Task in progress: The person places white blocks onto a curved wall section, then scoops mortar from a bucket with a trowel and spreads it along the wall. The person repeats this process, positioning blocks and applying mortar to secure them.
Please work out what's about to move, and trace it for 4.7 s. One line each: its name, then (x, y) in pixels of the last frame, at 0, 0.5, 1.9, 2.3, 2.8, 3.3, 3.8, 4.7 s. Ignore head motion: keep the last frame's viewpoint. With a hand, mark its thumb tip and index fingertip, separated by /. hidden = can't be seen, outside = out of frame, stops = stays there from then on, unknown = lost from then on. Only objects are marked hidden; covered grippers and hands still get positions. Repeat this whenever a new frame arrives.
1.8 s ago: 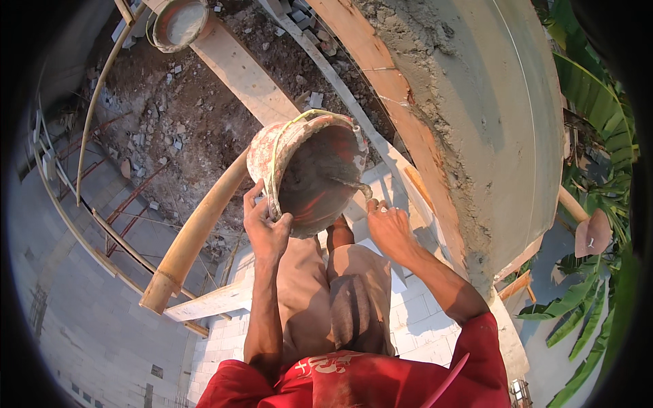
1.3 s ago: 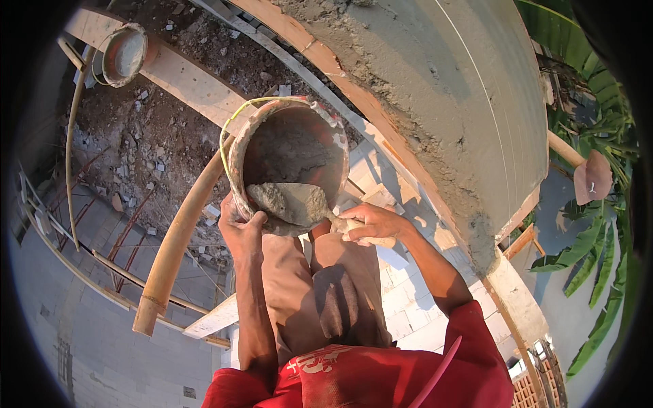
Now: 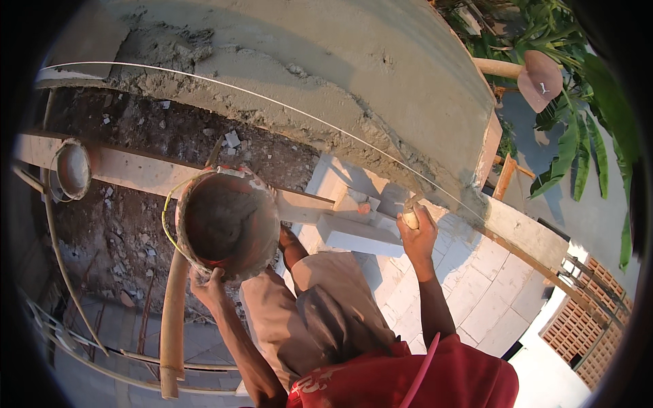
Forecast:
orange bucket of thick mortar: (228, 224) (239, 225) (210, 231) (202, 232) (217, 232) (234, 231) (236, 221) (251, 222)
wooden-handled trowel: (412, 204) (290, 231) (213, 141) (200, 146) (214, 129) (321, 165) (336, 222) (311, 246)
left hand: (219, 270)/(207, 258) (230, 270)/(214, 252) (213, 275)/(193, 264) (202, 278)/(185, 268) (212, 274)/(197, 264) (223, 272)/(210, 262) (227, 266)/(213, 256) (238, 269)/(222, 256)
right hand: (400, 217)/(410, 208) (313, 257)/(310, 244) (225, 139)/(199, 148) (192, 164)/(197, 170) (230, 130)/(197, 142) (310, 181)/(302, 191) (359, 240)/(334, 247) (340, 263)/(334, 258)

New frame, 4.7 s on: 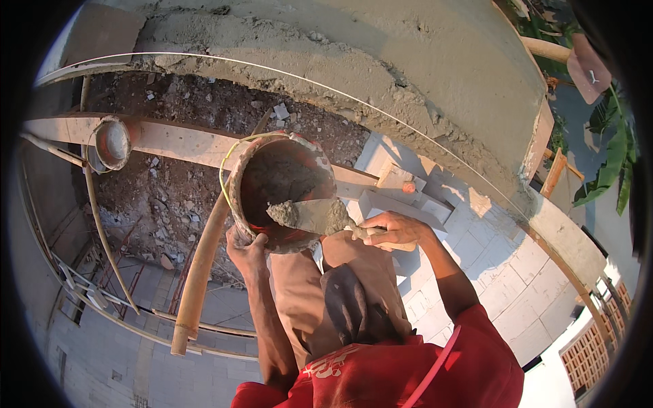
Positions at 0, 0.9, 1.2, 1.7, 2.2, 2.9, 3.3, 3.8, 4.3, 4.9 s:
orange bucket of thick mortar: (282, 191) (276, 191) (268, 182) (206, 174) (159, 203) (80, 176) (81, 137) (88, 135) stops
bucket of thin grey mortar: (112, 143) (112, 143) (112, 143) (112, 143) (112, 143) (112, 143) (112, 143) (112, 143) (106, 145) (133, 155)
wooden-handled trowel: (340, 220) (446, 202) (394, 202) (327, 173) (235, 142) (188, 122) (182, 109) (186, 123) (173, 129) (276, 162)
left hand: (263, 237)/(249, 222) (260, 234)/(247, 229) (253, 227)/(244, 228) (203, 213)/(200, 220) (164, 235)/(164, 241) (76, 206)/(77, 207) (77, 155)/(79, 157) (85, 149)/(97, 149) (106, 150)/(114, 156) (129, 158)/(137, 167)
right hand: (367, 242)/(363, 236) (455, 219)/(439, 213) (404, 235)/(398, 226) (339, 215)/(341, 205) (249, 177)/(253, 169) (193, 147)/(201, 138) (179, 137)/(188, 130) (183, 148)/(188, 142) (172, 154)/(177, 149) (281, 199)/(289, 192)

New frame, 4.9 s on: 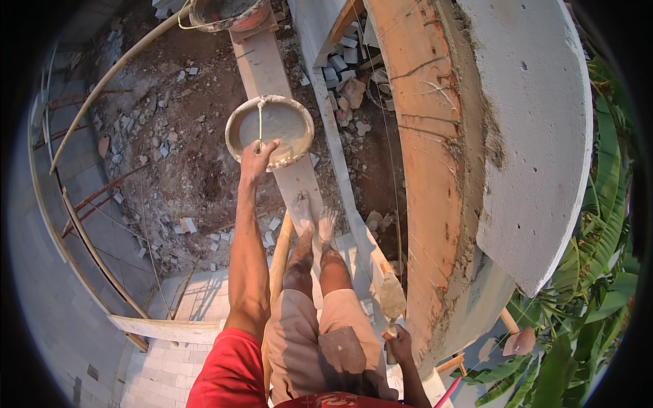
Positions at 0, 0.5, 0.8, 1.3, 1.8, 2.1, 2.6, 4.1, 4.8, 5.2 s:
bucket of thin grey mortar: (269, 132) (287, 184) (304, 211) (322, 241) stops
wooden-handled trowel: (392, 311) (389, 325) (374, 282) (354, 256) (355, 240) (357, 237) (347, 251) (340, 248) (324, 254) (332, 267)
left hand: (278, 143)/(268, 155) (299, 197)/(291, 206) (318, 231)/(310, 238) (336, 267)/(330, 273) (311, 264)/(311, 266) (303, 265)/(300, 263) (308, 291)/(303, 286) (335, 324)/(327, 319) (335, 327)/(328, 323) (330, 322)/(324, 318)
right hand: (382, 334)/(386, 332) (379, 344)/(385, 336) (373, 301)/(381, 291) (359, 278)/(365, 271) (359, 263)/(366, 255) (352, 248)/(353, 248) (353, 262)/(358, 257) (348, 263)/(354, 253) (333, 269)/(336, 266) (343, 283)/(348, 284)

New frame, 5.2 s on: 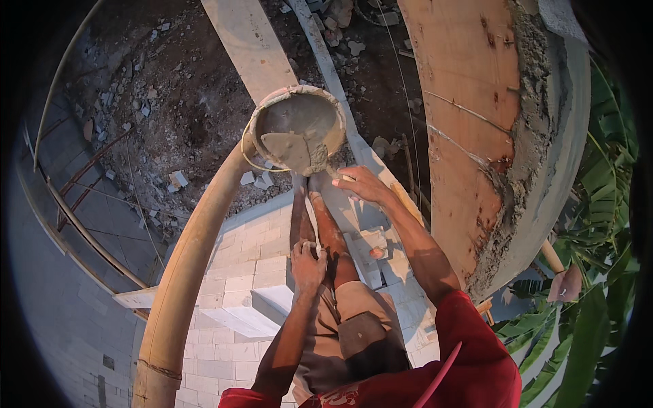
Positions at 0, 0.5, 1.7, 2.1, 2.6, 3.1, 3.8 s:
wooden-handled trowel: (314, 158) (490, 185) (490, 285) (481, 265) (316, 132) (312, 150) (480, 290)
left hand: (322, 251)/(314, 246) (311, 242)/(303, 237) (301, 238)/(293, 231) (305, 240)/(297, 236) (316, 252)/(307, 247) (317, 252)/(308, 249) (303, 236)/(293, 233)
right hand: (334, 181)/(343, 185) (502, 244)/(481, 234) (474, 294)/(472, 301) (456, 291)/(457, 281) (317, 152)/(321, 149) (326, 176)/(328, 171) (464, 312)/(466, 307)

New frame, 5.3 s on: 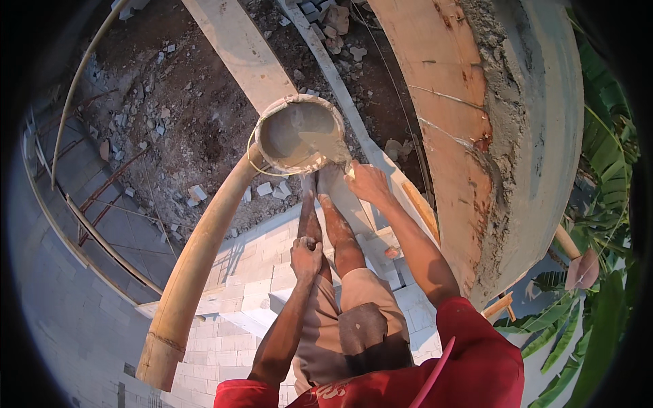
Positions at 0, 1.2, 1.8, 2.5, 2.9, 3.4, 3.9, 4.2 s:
wooden-handled trowel: (335, 153) (358, 129) outside (521, 99) (453, 51) (500, 21) hidden (482, 39)
left hand: (319, 244)/(312, 242) (308, 259)/(302, 257) (290, 273)/(286, 271) (298, 277)/(298, 275) (289, 280)/(288, 278) (284, 277)/(286, 274) (288, 277)/(288, 274) (291, 279)/(291, 277)
right hand: (348, 176)/(356, 167) (365, 196)/(341, 179) unknown

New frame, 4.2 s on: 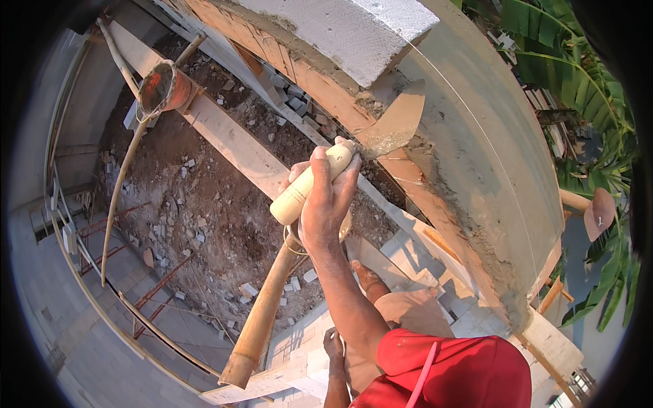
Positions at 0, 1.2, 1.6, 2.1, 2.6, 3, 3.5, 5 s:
wooden-handled trowel: (362, 146) (383, 142) (449, 192) (339, 228) (325, 234) stops
left hand: (339, 329)/(339, 328) (338, 328)/(340, 327) (342, 325)/(343, 324) (334, 318)/(334, 317) (334, 308)/(334, 308) (335, 286)/(333, 286) (400, 275)/(397, 272) (406, 315)/(418, 299)
right hand: (318, 149)/(331, 140) (368, 176)/(383, 166) (432, 222)/(434, 213) (336, 237)/(340, 239) (378, 276)/(376, 276) (401, 305)/(398, 305) (393, 325)/(388, 325) (387, 367)/(394, 362)

